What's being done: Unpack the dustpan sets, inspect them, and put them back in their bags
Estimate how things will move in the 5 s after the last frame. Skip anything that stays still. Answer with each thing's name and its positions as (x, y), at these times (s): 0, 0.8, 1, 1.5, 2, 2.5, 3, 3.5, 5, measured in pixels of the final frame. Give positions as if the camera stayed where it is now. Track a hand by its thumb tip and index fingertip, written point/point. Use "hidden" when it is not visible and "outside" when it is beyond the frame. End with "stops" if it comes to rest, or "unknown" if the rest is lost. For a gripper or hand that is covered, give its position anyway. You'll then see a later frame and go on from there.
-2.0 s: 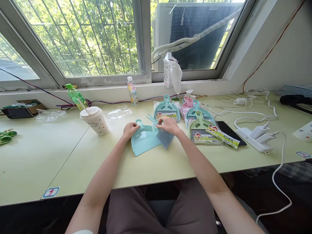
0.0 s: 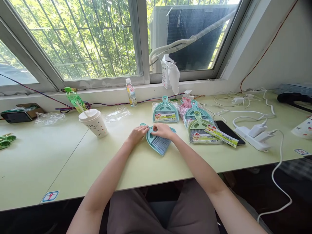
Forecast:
light blue dustpan: (157, 138) (153, 125) (152, 125) (153, 126) (153, 126) (153, 125) (149, 122) stops
small blue hand brush: (158, 140) (154, 127) (154, 127) (154, 128) (154, 128) (154, 127) (150, 125) stops
yellow-green paper label card: (221, 136) (221, 136) (221, 136) (222, 136) (224, 137) (206, 128) (158, 131) (160, 137) (156, 130)
left hand: (146, 131)/(150, 131) (149, 127)/(149, 125) (149, 127)/(149, 124) (149, 128)/(149, 125) (149, 128)/(149, 125) (149, 128)/(149, 124) (148, 126)/(147, 121) stops
right hand: (152, 133)/(154, 132) (188, 111)/(191, 106) (195, 125)/(201, 119) (196, 120)/(202, 119) (207, 131)/(202, 127) (195, 120)/(197, 119) (161, 118)/(164, 120) (151, 127)/(152, 129) (160, 123)/(161, 123)

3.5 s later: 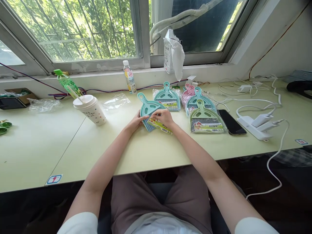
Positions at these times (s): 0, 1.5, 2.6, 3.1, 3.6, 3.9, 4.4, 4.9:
yellow-green paper label card: (160, 125) (156, 118) (154, 112) stops
left hand: (150, 117)/(148, 109) (149, 118)/(147, 109) (146, 115)/(142, 106) (146, 114)/(143, 106) (146, 115)/(143, 107) (146, 116)/(143, 107) (128, 110)/(125, 105) (123, 112)/(120, 108)
right hand: (150, 116)/(152, 118) (159, 112)/(161, 111) (154, 111)/(155, 110) (155, 112)/(155, 111) (155, 110)/(154, 110) (153, 113)/(155, 111) stops

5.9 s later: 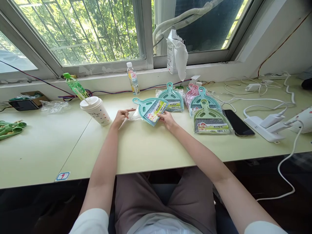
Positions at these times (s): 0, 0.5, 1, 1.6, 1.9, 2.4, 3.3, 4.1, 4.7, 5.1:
light blue dustpan: (151, 109) (154, 107) (158, 106) (151, 109) (148, 112) (147, 114) (151, 105) (154, 102) (147, 112) (147, 113)
small blue hand brush: (152, 110) (155, 107) (158, 106) (152, 110) (150, 113) (148, 114) (152, 105) (155, 103) (148, 111) (149, 111)
yellow-green paper label card: (157, 112) (160, 109) (163, 108) (158, 111) (157, 113) (153, 114) (157, 109) (160, 108) (154, 114) (153, 114)
clear plastic bag: (131, 114) (143, 123) (137, 118) (128, 114) (127, 104) (131, 101) (143, 99) (148, 99) (140, 112) (141, 112)
left hand: (129, 117)/(127, 119) (139, 113)/(140, 114) (143, 120)/(143, 117) (128, 111)/(128, 112) (125, 108)/(126, 107) (138, 108)/(139, 104) (146, 108)/(148, 107) (144, 107)/(134, 102) (147, 116)/(151, 107) (147, 116)/(148, 116)
right hand: (157, 114)/(158, 111) (160, 112)/(161, 110) (163, 111)/(164, 109) (158, 113)/(158, 110) (156, 115)/(156, 112) (152, 116)/(154, 113) (155, 111)/(159, 109) (157, 109)/(161, 108) (149, 115)/(153, 112) (150, 115)/(152, 113)

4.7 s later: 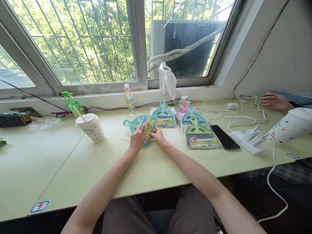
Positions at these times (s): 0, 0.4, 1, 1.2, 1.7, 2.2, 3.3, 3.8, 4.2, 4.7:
light blue dustpan: (142, 128) (143, 129) (144, 126) (145, 127) (137, 136) (136, 137) (135, 137) (143, 126) (145, 121) (149, 120)
small blue hand brush: (143, 127) (144, 128) (146, 125) (146, 126) (140, 135) (139, 135) (138, 136) (145, 125) (147, 122) (150, 120)
yellow-green paper label card: (149, 131) (148, 131) (150, 127) (151, 129) (146, 135) (146, 136) (146, 136) (150, 128) (151, 125) (154, 126)
clear plastic bag: (136, 129) (137, 128) (138, 125) (139, 125) (133, 138) (133, 138) (131, 140) (140, 126) (143, 121) (148, 122)
left hand: (142, 132)/(146, 123) (143, 132)/(143, 132) (142, 135)/(145, 123) (144, 135)/(150, 126) (143, 129)/(144, 126) (142, 131)/(146, 126) (141, 134)/(143, 129) (141, 127)/(136, 118) (141, 125)/(141, 124) (147, 128)/(149, 127)
right hand: (144, 132)/(148, 128) (145, 132)/(147, 129) (146, 130)/(149, 128) (148, 130)/(150, 127) (143, 136)/(145, 129) (144, 137)/(144, 129) (143, 138)/(143, 130) (147, 129)/(151, 123) (150, 127)/(154, 124) (153, 127)/(156, 124)

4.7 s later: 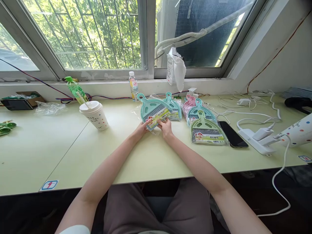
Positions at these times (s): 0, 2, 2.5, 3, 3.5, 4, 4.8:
light blue dustpan: (154, 111) (147, 118) (148, 117) (149, 115) (154, 113) (155, 112) (152, 113)
small blue hand brush: (155, 112) (147, 119) (149, 118) (149, 116) (155, 114) (155, 114) (152, 115)
yellow-green paper label card: (158, 118) (147, 122) (150, 124) (151, 123) (155, 121) (157, 120) (152, 122)
clear plastic bag: (152, 114) (147, 120) (148, 119) (149, 116) (154, 114) (155, 114) (152, 115)
left hand: (151, 120)/(153, 119) (140, 118)/(142, 117) (144, 126)/(146, 118) (146, 125)/(144, 114) (148, 119)/(137, 110) (150, 123)/(147, 123) (142, 122)/(142, 122)
right hand: (157, 119)/(161, 116) (160, 117)/(158, 119) (159, 117)/(159, 118) (160, 116)/(160, 112) (165, 115)/(168, 112) (166, 115)/(169, 113) (159, 121)/(166, 116)

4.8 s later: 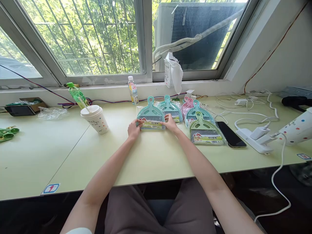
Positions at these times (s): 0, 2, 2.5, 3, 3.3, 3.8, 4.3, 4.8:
light blue dustpan: (151, 116) (169, 104) (166, 104) (165, 110) (167, 111) stops
small blue hand brush: (151, 118) (169, 105) (166, 105) (165, 112) (167, 113) stops
yellow-green paper label card: (151, 124) (166, 110) (164, 110) (163, 118) (166, 118) stops
clear plastic bag: (151, 117) (168, 105) (166, 104) (164, 111) (166, 111) stops
left hand: (142, 124)/(142, 124) (160, 119)/(161, 119) (156, 114)/(156, 115) (158, 117)/(156, 116) (155, 111)/(151, 107) (164, 120)/(156, 106) (162, 124)/(161, 109) (161, 121)/(162, 111)
right hand: (158, 123)/(165, 118) (173, 114)/(178, 111) (172, 113)/(174, 109) (172, 118)/(177, 111) (176, 118)/(180, 111) (180, 119)/(177, 110) (181, 119)/(178, 111) (173, 117)/(177, 111)

